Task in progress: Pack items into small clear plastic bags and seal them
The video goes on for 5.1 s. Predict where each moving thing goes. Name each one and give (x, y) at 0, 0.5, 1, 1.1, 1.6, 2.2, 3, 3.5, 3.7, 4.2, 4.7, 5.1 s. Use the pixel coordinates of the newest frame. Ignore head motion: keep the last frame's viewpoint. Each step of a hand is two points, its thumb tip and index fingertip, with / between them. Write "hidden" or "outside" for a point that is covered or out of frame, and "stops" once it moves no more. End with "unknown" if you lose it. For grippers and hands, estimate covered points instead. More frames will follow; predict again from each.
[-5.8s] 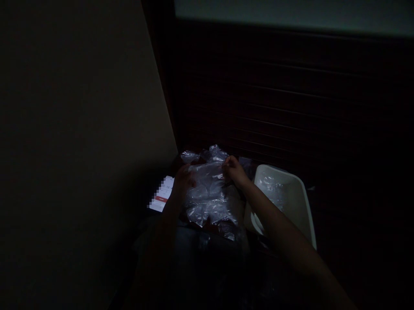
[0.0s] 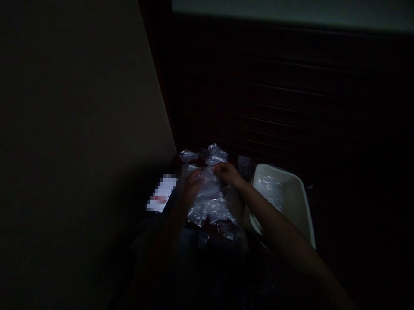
small clear plastic bag: (208, 175) (208, 175) (210, 175) (210, 174) (247, 162) (261, 187) hidden hidden hidden hidden hidden hidden
small clear plastic bag: hidden hidden hidden hidden hidden hidden hidden (204, 182) (204, 182) (202, 185) (204, 180) (210, 166)
left hand: (205, 179)/(203, 173) (200, 171)/(202, 170) (207, 178)/(203, 176) (205, 178)/(202, 175) (194, 173)/(194, 174) (189, 175)/(192, 175) (190, 173)/(191, 173) (194, 175)/(194, 176) (192, 173)/(192, 174) (193, 173)/(193, 174) (194, 173)/(194, 174) (196, 173)/(196, 175)
right hand: (211, 170)/(213, 171) (214, 168)/(217, 170) (211, 171)/(214, 172) (212, 170)/(214, 172) (256, 158)/(254, 156) (256, 193)/(254, 191) (257, 184)/(258, 182) (228, 170)/(226, 163) (214, 176)/(211, 169) (212, 185)/(212, 185) (213, 173)/(213, 175) (223, 161)/(224, 164)

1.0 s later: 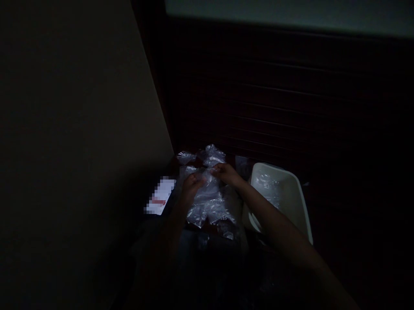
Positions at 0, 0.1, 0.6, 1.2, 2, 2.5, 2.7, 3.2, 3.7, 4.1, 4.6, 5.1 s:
small clear plastic bag: (208, 176) (208, 175) (244, 162) (259, 186) hidden hidden hidden hidden hidden hidden hidden hidden
small clear plastic bag: hidden hidden hidden hidden hidden (202, 183) (202, 183) (200, 186) (202, 181) (208, 167) (210, 174) (210, 176)
left hand: (205, 179)/(202, 176) (204, 179)/(201, 176) (192, 175)/(192, 175) (187, 177)/(190, 176) (188, 175)/(189, 175) (192, 176)/(193, 177) (190, 175)/(190, 175) (191, 174)/(191, 175) (192, 174)/(192, 175) (194, 174)/(194, 176) (199, 174)/(201, 175) (206, 183)/(206, 178)
right hand: (209, 172)/(212, 173) (210, 171)/(212, 172) (253, 157)/(251, 156) (254, 192)/(252, 190) (255, 183)/(255, 181) (226, 170)/(223, 164) (212, 176)/(209, 170) (210, 185)/(210, 185) (211, 173)/(211, 175) (221, 162)/(222, 165) (217, 169)/(217, 172) (215, 171)/(214, 173)

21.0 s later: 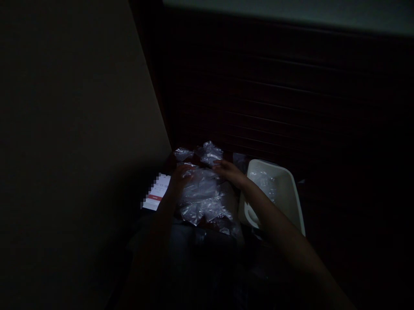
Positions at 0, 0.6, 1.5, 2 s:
small clear plastic bag: (203, 174) (204, 176) (208, 178) (211, 180)
left hand: (193, 175)/(194, 169) (193, 177)/(194, 170) (200, 177)/(201, 177) (206, 184)/(206, 184)
right hand: (214, 168)/(213, 163) (211, 172)/(209, 173) (213, 173)/(211, 169) (212, 173)/(209, 167)

